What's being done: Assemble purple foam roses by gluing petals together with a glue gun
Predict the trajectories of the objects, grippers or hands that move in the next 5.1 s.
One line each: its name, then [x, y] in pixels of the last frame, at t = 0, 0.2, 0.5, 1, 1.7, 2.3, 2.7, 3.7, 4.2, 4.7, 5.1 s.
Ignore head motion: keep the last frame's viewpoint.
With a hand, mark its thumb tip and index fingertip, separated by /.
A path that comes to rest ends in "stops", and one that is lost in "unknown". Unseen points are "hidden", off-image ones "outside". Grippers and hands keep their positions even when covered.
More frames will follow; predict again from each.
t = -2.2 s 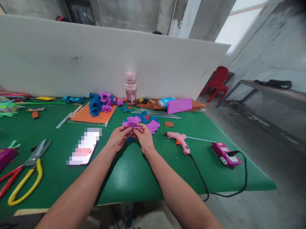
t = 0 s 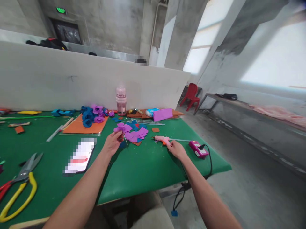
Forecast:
pink hot glue gun: [164, 141] [162, 138] [151, 142] [147, 135] [143, 135] [143, 135] [143, 135] [140, 137] stops
left hand: [123, 132]/[122, 132] [123, 132]/[123, 132] [123, 133]/[123, 132] [125, 133]/[125, 133] [125, 133]/[125, 133] [125, 133]/[125, 134] [125, 133]/[125, 133] [127, 135]/[127, 133] stops
right hand: [168, 145]/[170, 148] [165, 144]/[166, 145] [153, 144]/[151, 146] [145, 140]/[144, 137] [140, 141]/[141, 138] [140, 141]/[141, 136] [142, 141]/[142, 135] [138, 145]/[138, 139] stops

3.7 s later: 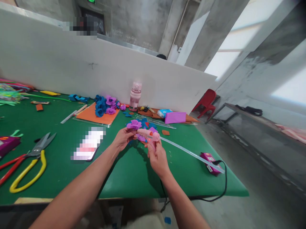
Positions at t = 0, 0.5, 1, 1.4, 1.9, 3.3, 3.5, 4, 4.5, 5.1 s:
pink hot glue gun: [151, 137] [150, 136] [150, 136] [150, 136] [150, 137] [179, 147] stops
right hand: [149, 145]/[149, 138] [148, 145]/[147, 137] [148, 145]/[148, 137] [148, 145]/[149, 137] [148, 146]/[148, 138] [162, 134]/[160, 135] [145, 132]/[143, 129] [141, 134]/[139, 129] stops

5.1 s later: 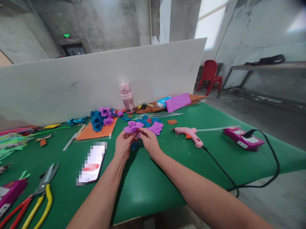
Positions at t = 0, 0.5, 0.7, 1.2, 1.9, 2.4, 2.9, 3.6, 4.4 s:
right hand: [140, 135]/[135, 129] [142, 133]/[137, 129] [141, 130]/[140, 130] [138, 130]/[140, 132] [140, 128]/[140, 131] [136, 132]/[137, 135] stops

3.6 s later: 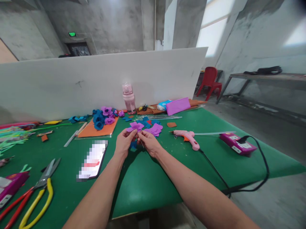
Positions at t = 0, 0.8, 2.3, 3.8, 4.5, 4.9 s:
right hand: [137, 133]/[138, 137] [137, 133]/[138, 137] [135, 134]/[137, 135] [135, 134]/[135, 136] [144, 125]/[141, 129] [140, 127]/[142, 130]

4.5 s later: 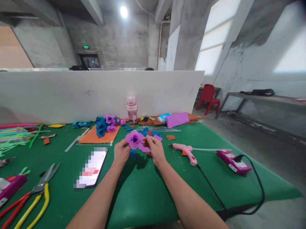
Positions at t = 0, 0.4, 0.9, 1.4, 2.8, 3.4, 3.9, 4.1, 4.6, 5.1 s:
right hand: [146, 136]/[143, 140] [142, 138]/[144, 141] [145, 137]/[144, 141] [142, 139]/[143, 142] stops

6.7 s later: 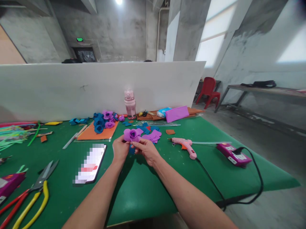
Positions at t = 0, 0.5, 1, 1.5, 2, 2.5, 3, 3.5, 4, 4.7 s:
purple foam rose on a wire stem: [133, 135] [133, 135] [132, 136] [132, 132] [138, 135] [139, 136] stops
left hand: [131, 141]/[132, 140] [133, 140]/[133, 141] [133, 140]/[133, 141] [136, 138]/[137, 141] [140, 143]/[138, 147] [142, 146]/[138, 150] [139, 144]/[139, 147] [140, 146]/[140, 149] stops
right hand: [132, 143]/[131, 143] [136, 138]/[135, 143] [142, 132]/[139, 139] [146, 131]/[142, 137] [138, 140]/[139, 136] [141, 137]/[140, 138] [142, 139]/[141, 136] [143, 135]/[142, 137] [139, 139]/[140, 136] [143, 136]/[142, 138]

